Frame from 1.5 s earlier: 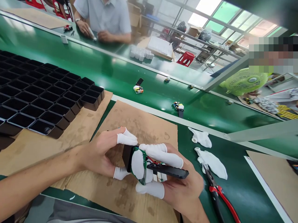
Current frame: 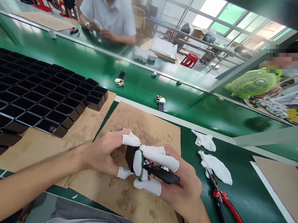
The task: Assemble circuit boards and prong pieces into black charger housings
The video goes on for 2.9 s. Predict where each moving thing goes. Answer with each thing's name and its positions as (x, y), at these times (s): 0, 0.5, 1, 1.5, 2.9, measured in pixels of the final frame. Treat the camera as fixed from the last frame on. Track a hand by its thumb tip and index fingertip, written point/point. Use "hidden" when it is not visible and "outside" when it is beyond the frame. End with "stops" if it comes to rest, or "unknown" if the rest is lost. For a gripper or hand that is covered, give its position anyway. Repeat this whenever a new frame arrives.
right hand: (136, 181)/(143, 150) (137, 180)/(141, 150) (136, 180)/(142, 151) (136, 179)/(141, 152) (133, 171)/(136, 146)

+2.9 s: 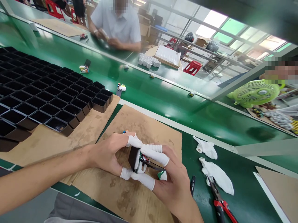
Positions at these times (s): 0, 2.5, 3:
black charger housing: (134, 159) hidden (138, 148)
circuit board with yellow transformer and black prong piece: (121, 89) (151, 119) (153, 136)
right hand: (134, 172)/(139, 147) (156, 119)/(153, 115) unknown

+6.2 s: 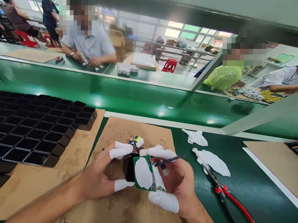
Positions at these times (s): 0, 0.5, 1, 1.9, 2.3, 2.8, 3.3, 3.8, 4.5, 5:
green circuit board with white pad and black prong piece: (144, 173) (137, 171) (135, 169) (133, 168) (139, 168) (136, 168) (135, 168) (133, 168) (144, 168) (135, 169)
right hand: (147, 211)/(146, 154) (134, 202)/(142, 154) (133, 190)/(141, 155) (133, 188)/(139, 154) (138, 185)/(146, 152) (134, 191)/(142, 152) (133, 188)/(139, 152) (132, 187)/(137, 152) (142, 183)/(151, 151) (135, 187)/(141, 153)

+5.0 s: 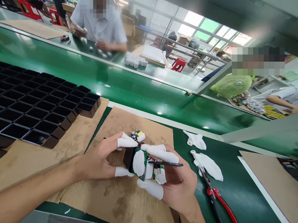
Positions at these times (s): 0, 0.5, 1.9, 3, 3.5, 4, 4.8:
black charger housing: (129, 159) (128, 158) (129, 159) (140, 184) outside hidden outside
green circuit board with white pad and black prong piece: (140, 163) (137, 163) (135, 160) (142, 184) outside hidden hidden
left hand: (135, 176)/(141, 147) (134, 175)/(139, 148) (133, 176)/(141, 149) (131, 181)/(145, 160) outside unknown
right hand: (136, 180)/(149, 149) (133, 180)/(143, 149) (130, 176)/(135, 147) (167, 191)/(160, 190) unknown

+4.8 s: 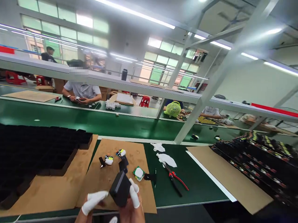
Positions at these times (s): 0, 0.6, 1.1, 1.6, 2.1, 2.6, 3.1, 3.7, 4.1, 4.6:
black charger housing: (120, 189) (129, 176) (135, 167) (129, 163) (115, 167) (112, 172) (100, 182) (107, 183) (106, 180) (107, 179)
green circuit board with white pad and black prong piece: hidden hidden hidden hidden hidden hidden (101, 179) (108, 183) (107, 180) hidden

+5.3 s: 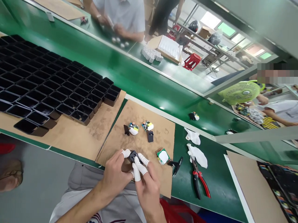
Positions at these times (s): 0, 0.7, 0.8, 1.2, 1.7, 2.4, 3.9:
black charger housing: (132, 159) (131, 161) (133, 166) (137, 161) (138, 159) (143, 161) (150, 161)
left hand: (127, 164)/(131, 159) (125, 167)/(130, 162) (126, 167)/(130, 162) (126, 164)/(124, 154) (121, 159)/(119, 154) (120, 164)/(119, 158) (122, 157)/(118, 153)
right hand: (138, 169)/(134, 159) (137, 173)/(134, 160) (137, 173)/(134, 161) (139, 170)/(139, 160) (139, 167)/(140, 158) (141, 170)/(143, 160) (148, 165)/(146, 158)

